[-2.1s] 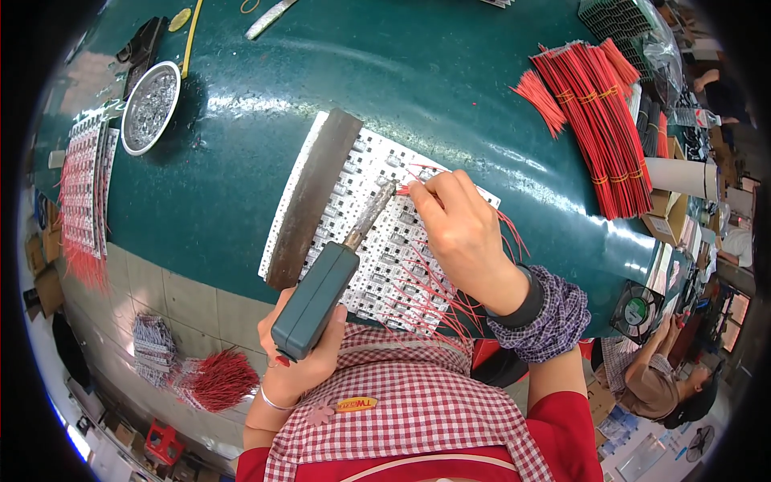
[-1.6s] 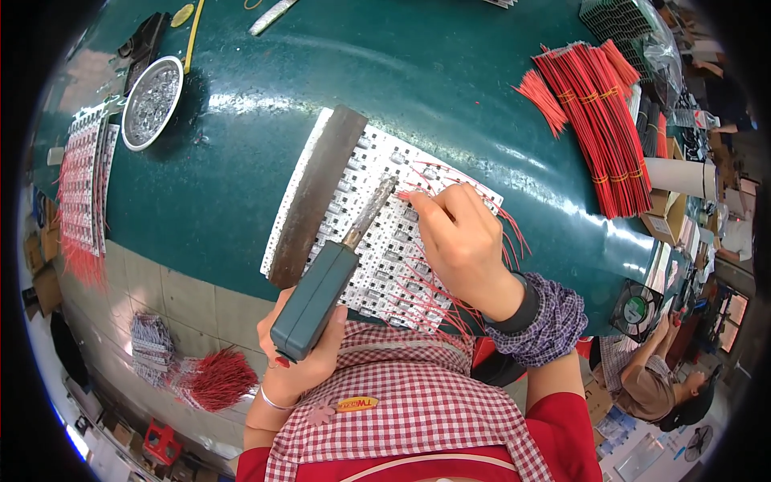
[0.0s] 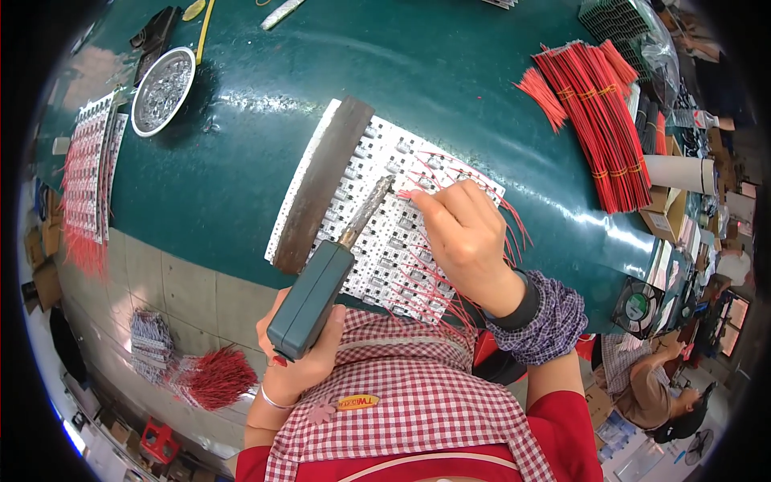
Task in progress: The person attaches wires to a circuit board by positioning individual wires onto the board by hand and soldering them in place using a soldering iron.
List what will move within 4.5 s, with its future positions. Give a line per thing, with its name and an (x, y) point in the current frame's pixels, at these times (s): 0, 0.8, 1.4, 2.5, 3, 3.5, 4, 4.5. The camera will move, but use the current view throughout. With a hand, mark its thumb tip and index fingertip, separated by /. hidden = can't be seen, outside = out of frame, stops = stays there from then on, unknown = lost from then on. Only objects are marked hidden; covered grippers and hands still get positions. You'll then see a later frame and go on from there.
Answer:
dark green soldering gun: (318, 284) (332, 285) (321, 292) (262, 255) (257, 259) (258, 263) (260, 272) (279, 285)
small bunch of thin red wires: (406, 193) (408, 193) (407, 199) hidden (607, 210) (575, 192) hidden hidden
left hand: (337, 310)/(326, 293) (341, 312)/(334, 300) (336, 319)/(330, 304) (293, 282)/(287, 275) (287, 278)/(277, 265) (293, 284)/(279, 264) (297, 298)/(285, 276) (302, 307)/(287, 288)
right hand: (433, 207)/(421, 196) (425, 215)/(418, 199) (429, 217)/(418, 203) (411, 205)/(412, 194) (413, 202)/(418, 185) (410, 192)/(415, 179) (426, 195)/(428, 189) (440, 198)/(447, 198)

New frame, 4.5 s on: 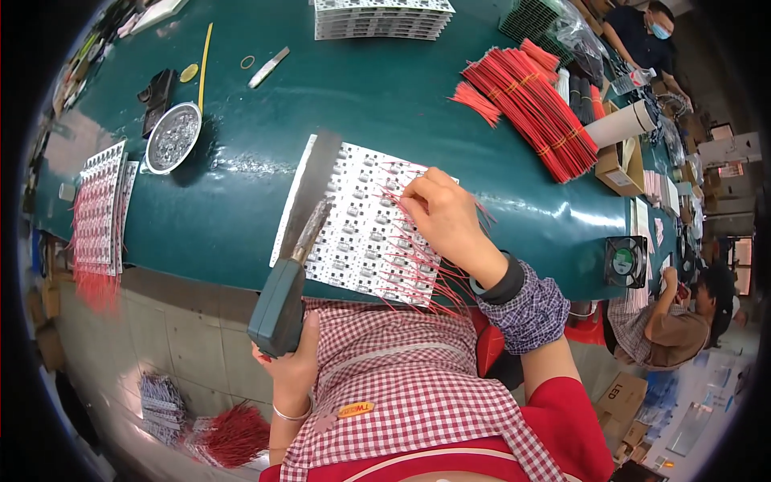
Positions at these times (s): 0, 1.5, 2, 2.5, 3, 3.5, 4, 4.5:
dark green soldering gun: (282, 295) (273, 284) (284, 288) (280, 293) (303, 286) (315, 278) (319, 278) (312, 283)
small bunch of thin red wires: hidden hidden (494, 187) (483, 175) (378, 209) stops
left hand: (304, 315)/(289, 297) (304, 306)/(283, 283) (316, 311)/(295, 289) (304, 311)/(285, 291) (326, 310)/(308, 289) (331, 301)/(320, 289) (332, 300)/(324, 291) (330, 303)/(321, 295)
right hand: (406, 200)/(412, 199) (428, 200)/(428, 197) (507, 191)/(504, 188) (495, 191)/(491, 185) (392, 215)/(386, 208) (401, 220)/(390, 210) stops

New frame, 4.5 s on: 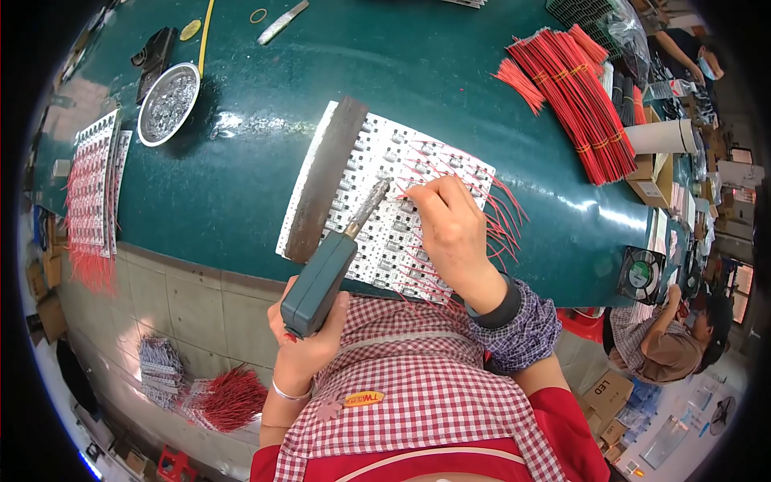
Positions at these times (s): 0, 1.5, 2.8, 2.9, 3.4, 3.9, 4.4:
dark green soldering gun: (324, 271) (320, 280) (318, 295) (314, 298) (320, 295) (329, 294) (314, 304)
small bunch of thin red wires: (406, 193) (402, 197) (399, 198) (399, 199) (396, 206) stops
left hand: (343, 294)/(334, 286) (339, 302)/(331, 289) (339, 313)/(332, 301) (336, 315)/(327, 301) (339, 317)/(329, 300) (341, 316)/(332, 300) (337, 320)/(329, 306)
right hand: (426, 207)/(415, 193) (420, 209)/(412, 199) (418, 211)/(405, 202) (418, 211)/(407, 203) (411, 220)/(406, 210) stops

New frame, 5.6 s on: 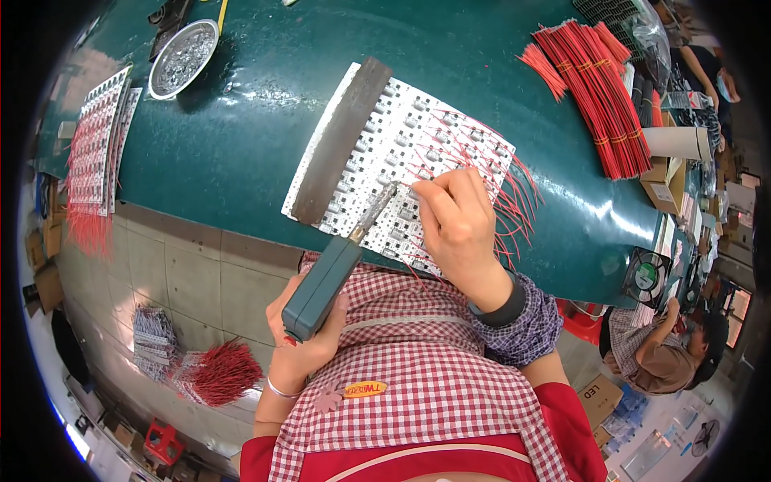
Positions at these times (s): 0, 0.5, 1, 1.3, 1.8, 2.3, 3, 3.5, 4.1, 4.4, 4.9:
dark green soldering gun: (328, 275) (306, 290) (317, 282) (328, 278) (330, 277) (319, 285) (128, 138) (147, 99) (158, 75) (158, 76) (121, 146)
small bunch of thin red wires: (412, 184) (413, 184) (435, 174) (408, 186) (407, 185) (408, 187) hidden hidden hidden hidden hidden
left hand: (341, 301)/(333, 282) (334, 305)/(324, 288) (337, 303)/(328, 286) (339, 301)/(332, 281) (341, 300)/(333, 282) (338, 305)/(330, 287) (159, 151)/(150, 150) (164, 122)/(153, 131) (137, 106)/(143, 70) (141, 112)/(139, 90) (147, 152)/(143, 140)
right hand: (426, 197)/(423, 187) (428, 197)/(422, 186) (454, 183)/(451, 172) (427, 201)/(416, 188) (429, 203)/(415, 187) (427, 206)/(413, 189) (508, 152)/(506, 141) (535, 100)/(537, 85) (514, 74)/(518, 69) (508, 68)/(513, 65) (518, 71)/(519, 66)

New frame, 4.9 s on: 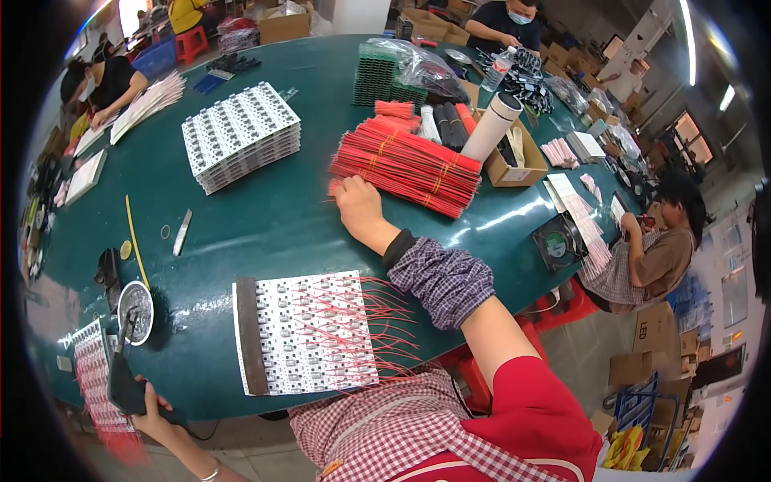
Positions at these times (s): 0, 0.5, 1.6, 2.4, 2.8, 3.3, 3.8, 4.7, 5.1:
dark green soldering gun: (124, 381) (149, 404) (221, 423) (279, 422) (288, 418) (288, 419) (287, 420) (292, 424) (290, 427)
small bunch of thin red wires: (334, 193) (331, 194) (315, 297) (309, 348) stops
left hand: (144, 382)/(137, 375) (172, 405)/(163, 395) (253, 434)/(232, 414) (304, 432)/(287, 421) (306, 427)/(295, 423) (300, 428)/(293, 425) (295, 432)/(287, 427) (302, 436)/(290, 426) (304, 438)/(291, 428)
right hand: (342, 201)/(341, 196) (346, 197)/(343, 193) (329, 295)/(320, 296) (323, 350)/(313, 347) stops

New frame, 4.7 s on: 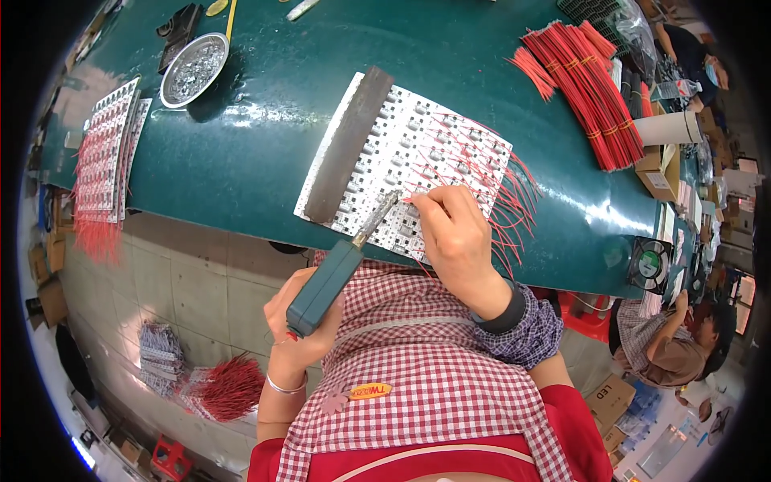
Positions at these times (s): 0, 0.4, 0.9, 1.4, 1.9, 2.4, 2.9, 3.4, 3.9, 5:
dark green soldering gun: (330, 277) (326, 280) (337, 278) (338, 279) (337, 286) (295, 282) (153, 167) (303, 288) (327, 293) (324, 305)
left hand: (334, 296)/(328, 279) (335, 300)/(328, 282) (339, 302)/(333, 282) (342, 304)/(335, 281) (343, 307)/(335, 285) (318, 295)/(301, 274) (190, 174)/(179, 168) (329, 305)/(310, 283) (342, 312)/(335, 297) (339, 320)/(330, 304)

